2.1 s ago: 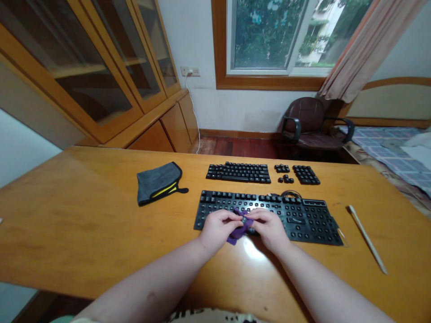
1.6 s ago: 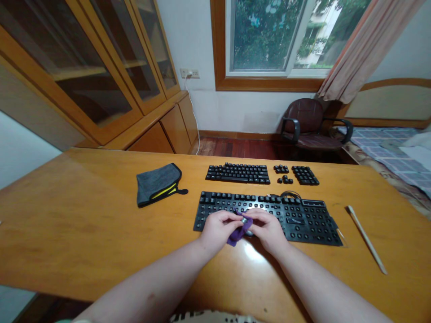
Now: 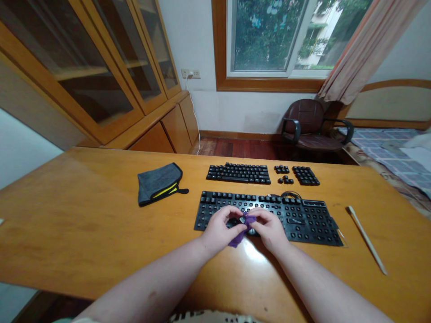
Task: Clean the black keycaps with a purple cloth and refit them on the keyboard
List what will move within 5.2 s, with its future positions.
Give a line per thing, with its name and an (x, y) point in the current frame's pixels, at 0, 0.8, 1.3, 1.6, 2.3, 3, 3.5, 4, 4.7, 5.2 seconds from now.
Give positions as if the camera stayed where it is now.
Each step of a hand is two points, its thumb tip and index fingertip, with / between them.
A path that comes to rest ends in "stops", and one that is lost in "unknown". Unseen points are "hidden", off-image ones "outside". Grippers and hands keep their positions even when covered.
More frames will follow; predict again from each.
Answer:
black keycap: (242, 220) (245, 221) (244, 219) (245, 220) (245, 219) (245, 223) (243, 223) (242, 223) (244, 222) (238, 210)
left hand: (244, 226)/(241, 216) (242, 223)/(242, 220) (241, 223)/(242, 220) (241, 223)/(242, 219) (242, 224)/(242, 217) (241, 227)/(245, 224) (238, 226)/(245, 219) (239, 227)/(244, 218) (243, 227)/(244, 219) (235, 210)/(239, 205)
right hand: (249, 221)/(247, 220) (245, 224)/(244, 219) (248, 221)/(247, 222) (245, 225)/(246, 221) (248, 221)/(247, 219) (246, 226)/(249, 225) (243, 230)/(247, 225) (247, 224)/(247, 224) (250, 221)/(246, 220) (252, 218)/(249, 219)

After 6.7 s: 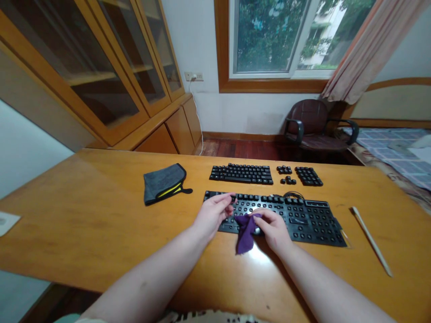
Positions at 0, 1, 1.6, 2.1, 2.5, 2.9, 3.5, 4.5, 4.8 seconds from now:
black keycap: (233, 199) (220, 193) (223, 195) (223, 195) (224, 195) (223, 195) (223, 195) (222, 195) (219, 194)
left hand: (231, 198)/(233, 194) (218, 193)/(220, 191) (220, 195)/(222, 193) (221, 198)/(223, 195) (221, 199)/(223, 196) (221, 200)/(223, 199) (222, 199)/(221, 195) (223, 203)/(224, 199) (222, 202)/(224, 195)

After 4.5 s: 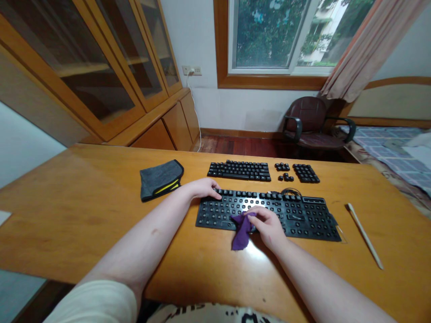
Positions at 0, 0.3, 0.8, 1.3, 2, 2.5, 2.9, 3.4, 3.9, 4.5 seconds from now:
black keyboard: (268, 214) (268, 214) (268, 214) (256, 213) stops
black keycap: (228, 161) (228, 161) (228, 161) (228, 161) (228, 161) (229, 158) (229, 159) (233, 174) (240, 201) (242, 211)
left hand: (220, 199)/(221, 196) (220, 198)/(221, 191) (227, 199)/(227, 190) (216, 195)/(217, 187) (228, 159)/(229, 158) (229, 159)/(230, 159) (229, 160)/(230, 160) (235, 158)/(238, 155) (239, 206)/(238, 199) (242, 217)/(239, 211)
right hand: (248, 216)/(245, 217) (248, 216)/(246, 217) (253, 215)/(250, 217) (253, 213)/(250, 215) (251, 213)/(249, 215) (252, 212)/(249, 213) (252, 212)/(249, 214) (251, 212)/(249, 213) (253, 209)/(252, 207) (247, 217)/(245, 211)

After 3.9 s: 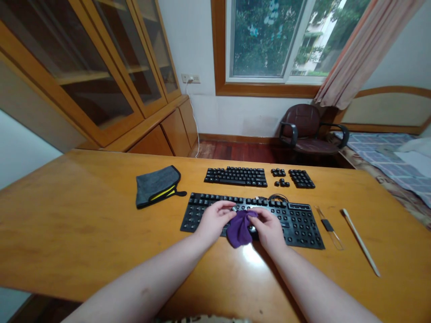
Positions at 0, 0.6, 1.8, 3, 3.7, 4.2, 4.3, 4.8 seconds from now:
black keycap: (235, 208) (237, 218) (238, 220) (237, 220) (238, 219) (238, 219) (238, 219) (239, 222)
left hand: (236, 213)/(234, 205) (238, 224)/(236, 218) (238, 223)/(237, 220) (240, 228)/(236, 219) (240, 226)/(237, 217) (238, 223)/(239, 213) (238, 224)/(239, 215) (238, 225)/(237, 222)
right hand: (249, 216)/(248, 214) (243, 224)/(241, 218) (242, 225)/(239, 220) (243, 223)/(240, 223) (244, 222)/(243, 223) (246, 220)/(243, 215) (246, 220)/(243, 215) (241, 227)/(238, 222)

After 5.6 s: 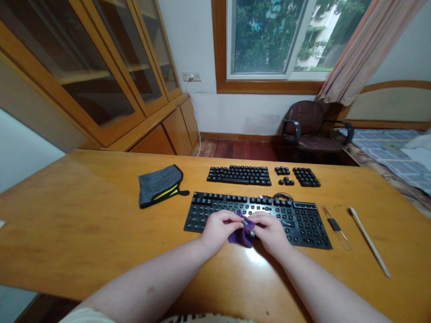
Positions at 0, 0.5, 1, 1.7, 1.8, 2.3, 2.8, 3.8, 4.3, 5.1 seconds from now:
black keycap: (245, 221) (245, 219) (247, 220) (246, 221) hidden hidden hidden hidden (241, 221) (223, 195)
left hand: (243, 225)/(244, 222) (244, 223)/(244, 219) (242, 225)/(246, 224) (240, 224)/(243, 221) (240, 225)/(244, 222) (242, 225)/(245, 222) (242, 224)/(247, 218) (243, 224)/(247, 217) (242, 226)/(241, 218) (222, 196)/(227, 193)

